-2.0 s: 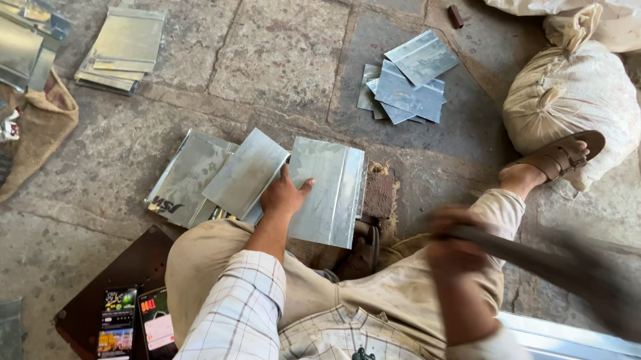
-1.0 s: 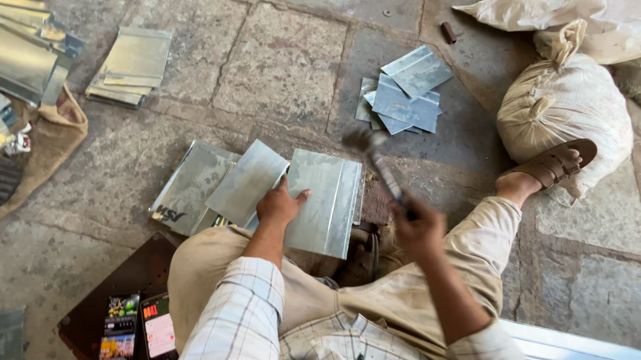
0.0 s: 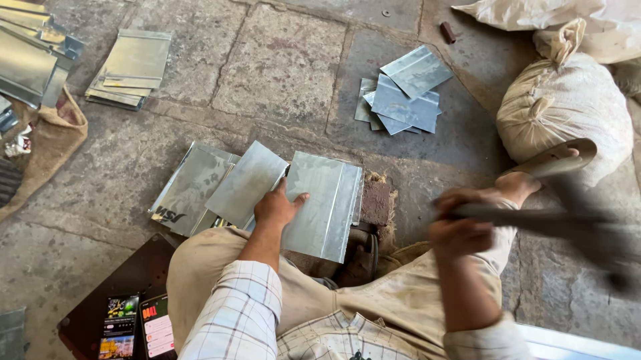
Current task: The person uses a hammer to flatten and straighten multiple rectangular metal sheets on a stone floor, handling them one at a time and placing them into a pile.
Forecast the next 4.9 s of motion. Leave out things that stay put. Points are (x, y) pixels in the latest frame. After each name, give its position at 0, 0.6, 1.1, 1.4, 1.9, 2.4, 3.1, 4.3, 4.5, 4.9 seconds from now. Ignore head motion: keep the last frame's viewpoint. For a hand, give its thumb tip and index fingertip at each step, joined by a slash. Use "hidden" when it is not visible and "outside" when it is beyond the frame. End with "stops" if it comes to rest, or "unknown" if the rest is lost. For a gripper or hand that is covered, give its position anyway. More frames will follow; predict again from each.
ball-peen hammer: (541, 222) (451, 161) (369, 189) (381, 216) (385, 241) (384, 238) (386, 240) (355, 204) (379, 186) (353, 211)
galvanized metal sheet: (322, 206) (322, 206) (313, 202) (306, 200) (324, 166) (311, 149) (300, 176) (312, 195) stops
left hand: (311, 196)/(282, 175) (311, 194)/(283, 176) (309, 190)/(278, 172) (297, 179)/(289, 191) (308, 158)/(320, 163) (297, 143)/(307, 148) (283, 180)/(280, 162) (299, 210)/(279, 202) (299, 210)/(279, 203) (301, 209)/(287, 202)
right hand: (461, 203)/(452, 199) (430, 191)/(422, 177) (376, 202)/(379, 200) (383, 234)/(379, 235) (375, 244)/(373, 248) (376, 237)/(376, 237) (379, 235)/(374, 235) (368, 214)/(370, 198) (378, 212)/(385, 194) (363, 231)/(365, 204)

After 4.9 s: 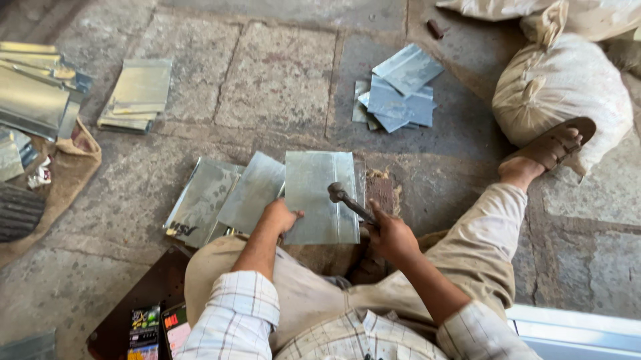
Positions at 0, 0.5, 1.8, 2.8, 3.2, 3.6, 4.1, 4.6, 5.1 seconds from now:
ball-peen hammer: (358, 208) (360, 182) (389, 217) (397, 224) (409, 237) (410, 234) (405, 230) (403, 230) (415, 199)
galvanized metal sheet: (320, 197) (320, 201) (313, 194) (397, 95) stops
galvanized metal sheet: (251, 191) (251, 191) (251, 191) (251, 191) (262, 190) (261, 190) (245, 162) (298, 181) (287, 180)
left hand: (307, 210)/(294, 206) (306, 215)/(293, 213) (299, 201)/(293, 199) (279, 166)/(280, 168) (241, 180)/(229, 190) (249, 194)/(230, 194) (233, 165)/(227, 170) (281, 173)/(280, 179) (286, 180)/(265, 180)
right hand: (369, 226)/(369, 200) (364, 191)/(365, 177) (385, 228)/(388, 218) (394, 216)/(388, 232) (407, 214)/(390, 228) (409, 210)/(389, 230) (394, 223)/(381, 237) (392, 237)/(390, 239) (417, 240)/(420, 236)

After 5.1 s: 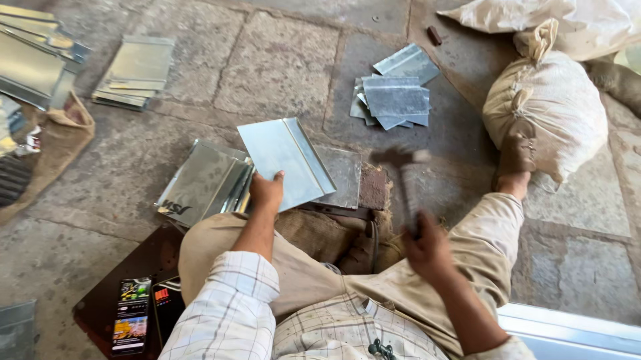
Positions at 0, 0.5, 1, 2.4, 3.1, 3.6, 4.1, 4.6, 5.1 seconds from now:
ball-peen hammer: (408, 190) (378, 202) (558, 237) (542, 253) (536, 263) (509, 150) (380, 192) (403, 205) (587, 228)
galvanized metal sheet: (286, 163) (292, 148) (292, 145) (298, 147) (300, 148) (305, 154) (307, 155) (308, 157) (309, 162)
left hand: (285, 165)/(263, 163) (292, 163)/(267, 158) (293, 161)/(259, 144) (295, 164)/(263, 147) (297, 165)/(265, 149) (303, 167)/(273, 146) (304, 169)/(273, 148) (305, 171)/(277, 148) (302, 175)/(284, 153)
right hand: (407, 229)/(409, 225) (384, 218)/(386, 206) (505, 209)/(484, 206) (507, 233)/(474, 212) (489, 234)/(475, 217) (480, 192)/(460, 185) (387, 217)/(387, 228) (396, 220)/(395, 217) (585, 231)/(557, 212)

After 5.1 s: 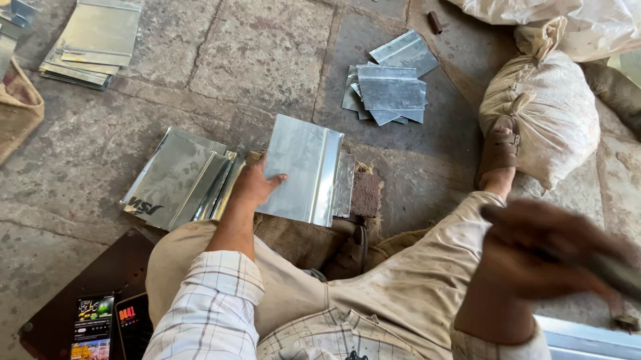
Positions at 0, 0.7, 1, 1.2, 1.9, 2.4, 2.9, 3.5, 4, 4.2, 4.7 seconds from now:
ball-peen hammer: (601, 268) (596, 285) (365, 205) (428, 170) (397, 171) (356, 207) (560, 298) (577, 249) (399, 180) (570, 249) (384, 174)
galvanized metal sheet: (299, 170) (302, 173) (302, 172) (299, 174) (299, 182) (297, 184) (294, 190) (292, 193) (290, 191) (289, 191) (284, 193)
left hand: (289, 176)/(269, 150) (291, 178)/(267, 151) (292, 177)/(271, 147) (286, 178)/(270, 155) (285, 168)/(251, 156) (285, 170)/(257, 165) (285, 174)/(257, 167) (277, 171)/(251, 176) (276, 166)/(251, 174) (276, 167)/(248, 165) (274, 167)/(247, 169)
right hand: (598, 270)/(570, 247) (549, 260)/(538, 254) (371, 228)/(371, 228) (419, 213)/(417, 210) (402, 208)/(398, 215) (371, 224)/(371, 225) (521, 261)/(499, 250) (549, 263)/(520, 227) (395, 210)/(395, 217) (517, 248)/(521, 223) (385, 206)/(381, 215)

